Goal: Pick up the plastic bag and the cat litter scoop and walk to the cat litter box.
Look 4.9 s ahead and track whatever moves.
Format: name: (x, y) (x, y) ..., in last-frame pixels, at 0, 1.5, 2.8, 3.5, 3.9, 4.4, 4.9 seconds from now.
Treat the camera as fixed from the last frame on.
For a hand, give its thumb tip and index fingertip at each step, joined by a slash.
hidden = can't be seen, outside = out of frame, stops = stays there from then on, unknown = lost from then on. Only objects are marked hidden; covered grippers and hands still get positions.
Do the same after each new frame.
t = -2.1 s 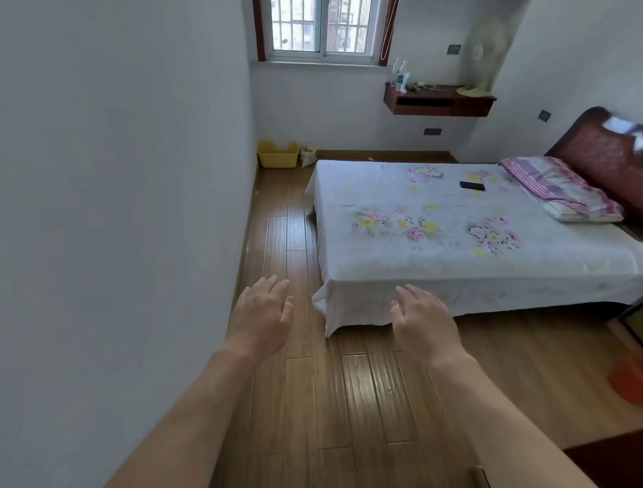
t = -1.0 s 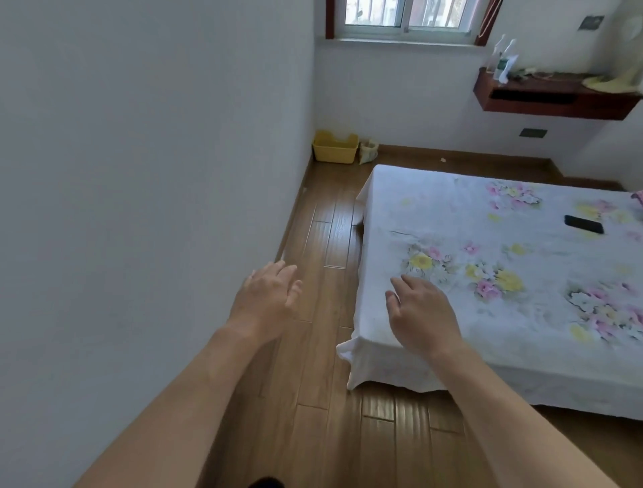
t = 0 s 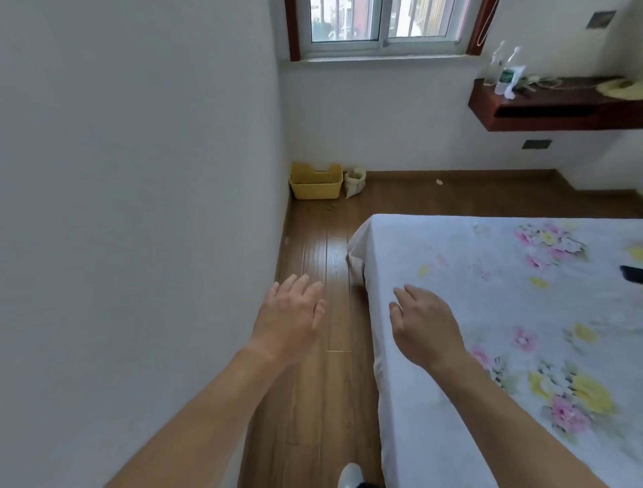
left hand: (319, 298)/(321, 280) (345, 89)/(345, 91) (430, 58)/(432, 64) (524, 61)/(526, 66) (553, 60)/(551, 63) (546, 56)/(541, 59) (533, 64)/(526, 63)
right hand: (400, 303)/(402, 313) (391, 97)/(392, 100) (461, 73)/(464, 78) (543, 71)/(545, 82) (584, 66)/(587, 69) (568, 61)/(568, 63) (547, 68)/(542, 71)

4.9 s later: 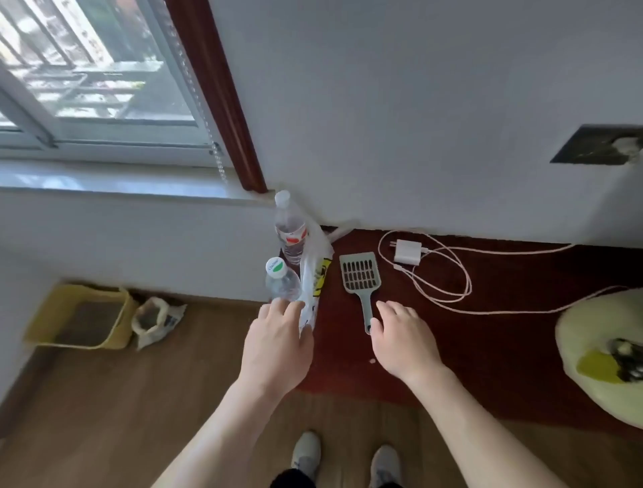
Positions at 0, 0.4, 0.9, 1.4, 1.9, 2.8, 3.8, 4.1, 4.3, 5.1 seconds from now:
white plastic bag with smiley face: (316, 266) (316, 266) (319, 268) (317, 267) (314, 255) (222, 404) outside outside outside outside
pale blue cat litter scoop: (362, 282) (362, 282) (361, 280) (363, 285) (372, 280) (296, 310) outside outside outside outside
left hand: (308, 328)/(303, 306) (314, 338)/(306, 312) (315, 334)/(313, 319) (318, 324)/(318, 315) (315, 328)/(318, 323) (202, 480)/outside outside outside outside outside
right hand: (377, 316)/(379, 302) (365, 309)/(374, 307) (357, 312)/(371, 316) (367, 313)/(378, 320) (381, 323)/(392, 325) (342, 399)/(356, 389) outside outside outside outside

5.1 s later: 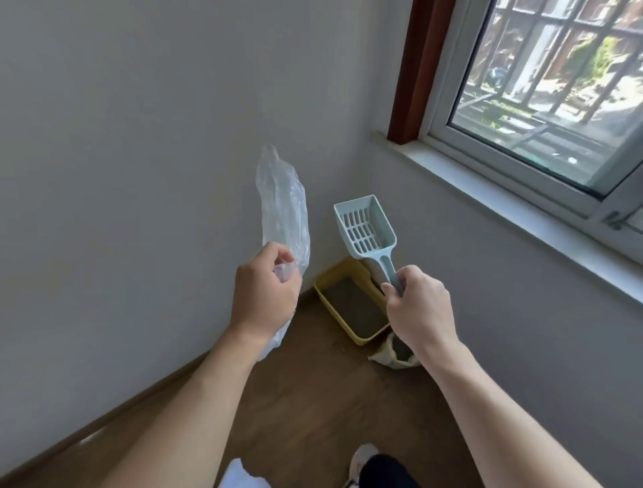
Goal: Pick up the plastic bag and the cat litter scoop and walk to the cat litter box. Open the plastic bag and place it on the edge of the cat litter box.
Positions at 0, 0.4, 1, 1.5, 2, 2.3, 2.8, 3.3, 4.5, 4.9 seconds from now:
white plastic bag with smiley face: (285, 233) (297, 174) (305, 179) (318, 202) (333, 263) (334, 284) (332, 291) (331, 291) (336, 312) (329, 316)
pale blue cat litter scoop: (369, 235) (369, 189) (402, 201) (398, 227) (389, 276) (379, 299) (378, 306) (374, 318) (370, 327) (370, 327)
left hand: (289, 269)/(291, 264) (313, 200)/(314, 195) (349, 198)/(350, 193) (360, 226)/(362, 222) (361, 281)/(363, 280) (358, 302)/(360, 300) (356, 307)/(357, 304) (355, 307)/(355, 305) (347, 299)/(344, 295) (330, 287)/(324, 291)
right hand: (386, 281)/(393, 285) (380, 218)/(384, 220) (388, 216)/(393, 219) (390, 241)/(394, 242) (386, 290)/(390, 291) (373, 312)/(375, 314) (368, 317)/(370, 321) (368, 315)/(374, 320) (340, 284)/(342, 287) (324, 296)/(327, 301)

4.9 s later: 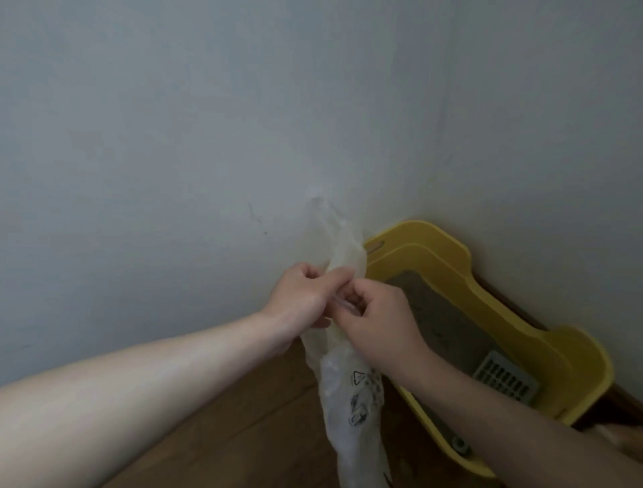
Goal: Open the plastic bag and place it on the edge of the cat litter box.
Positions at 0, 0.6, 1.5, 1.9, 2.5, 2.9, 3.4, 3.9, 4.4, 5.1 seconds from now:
white plastic bag with smiley face: (347, 372) (277, 368) (268, 404) (277, 414) (247, 405) (279, 377) (289, 369) (277, 393) (273, 433) (284, 484)
left hand: (352, 265)/(333, 283) (279, 321)/(287, 306) (275, 299)/(276, 251) (270, 327)/(275, 313) (232, 297)/(229, 297) (237, 280)/(235, 283) (248, 332)/(249, 333) (245, 347)/(241, 352) (266, 363)/(237, 390) (248, 452)/(269, 407)
right hand: (329, 299)/(339, 315) (321, 297)/(328, 270) (291, 316)/(282, 287) (272, 329)/(279, 306) (292, 364)/(312, 339) (329, 307)/(330, 309) (333, 334)/(333, 350) (321, 368)/(322, 380) (295, 370)/(326, 405) (306, 463)/(310, 386)

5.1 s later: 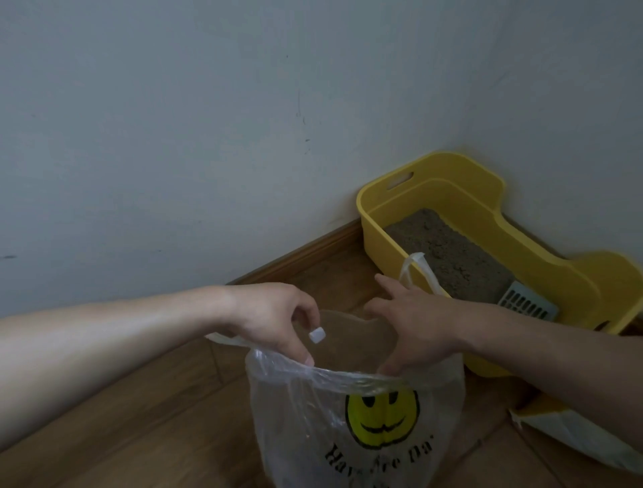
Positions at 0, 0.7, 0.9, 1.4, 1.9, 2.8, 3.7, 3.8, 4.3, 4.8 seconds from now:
white plastic bag with smiley face: (354, 397) (363, 420) (345, 413) (292, 367) (324, 301) (335, 307) (316, 281) (314, 283) (316, 305) (328, 323)
left hand: (318, 367)/(323, 328) (304, 344)/(318, 338) (314, 317)/(328, 314) (319, 262)/(331, 262) (287, 232)/(300, 230) (290, 246)/(320, 269) (316, 284)/(278, 274) (312, 286)/(275, 273) (265, 329)/(285, 266) (275, 339)/(297, 271)
right hand: (378, 376)/(361, 309) (398, 393)/(373, 323) (387, 384)/(362, 300) (361, 349)/(345, 315) (360, 270)/(362, 236) (378, 251)/(376, 258) (345, 296)/(332, 246) (339, 298)/(331, 245) (361, 346)/(348, 267) (389, 386)/(372, 289)

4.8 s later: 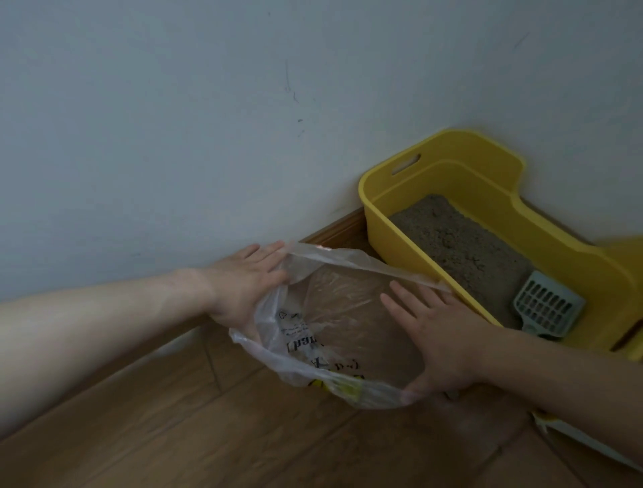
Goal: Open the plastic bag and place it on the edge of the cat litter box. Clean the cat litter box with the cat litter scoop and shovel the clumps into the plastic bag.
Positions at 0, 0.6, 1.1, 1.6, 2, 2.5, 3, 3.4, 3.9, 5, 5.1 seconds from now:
white plastic bag with smiley face: (332, 327) (330, 330) (328, 331) (327, 334) (335, 327) (350, 332) (372, 329) stops
pale blue cat litter scoop: (546, 310) (546, 310) (546, 310) (546, 310) (546, 310) (546, 310) (546, 310) (546, 310) (546, 310) (507, 263) (495, 276)
left hand: (273, 347)/(295, 269) (284, 335)/(300, 282) (283, 350)/(303, 283) (309, 301)/(320, 257) (307, 274)/(331, 247) (324, 274)/(346, 243) (351, 270)/(376, 235) (362, 269)/(385, 237) (367, 268)/(391, 237) (362, 269)/(386, 237) (361, 271)/(389, 238)
right hand: (401, 397)/(379, 288) (381, 383)/(377, 297) (378, 377)/(377, 294) (377, 372)/(377, 284) (375, 364)/(381, 269) (399, 326)/(414, 233) (466, 284)/(486, 232) (480, 305)/(498, 269) (483, 320)/(499, 298) (507, 306)/(496, 285) (508, 309)/(500, 285)

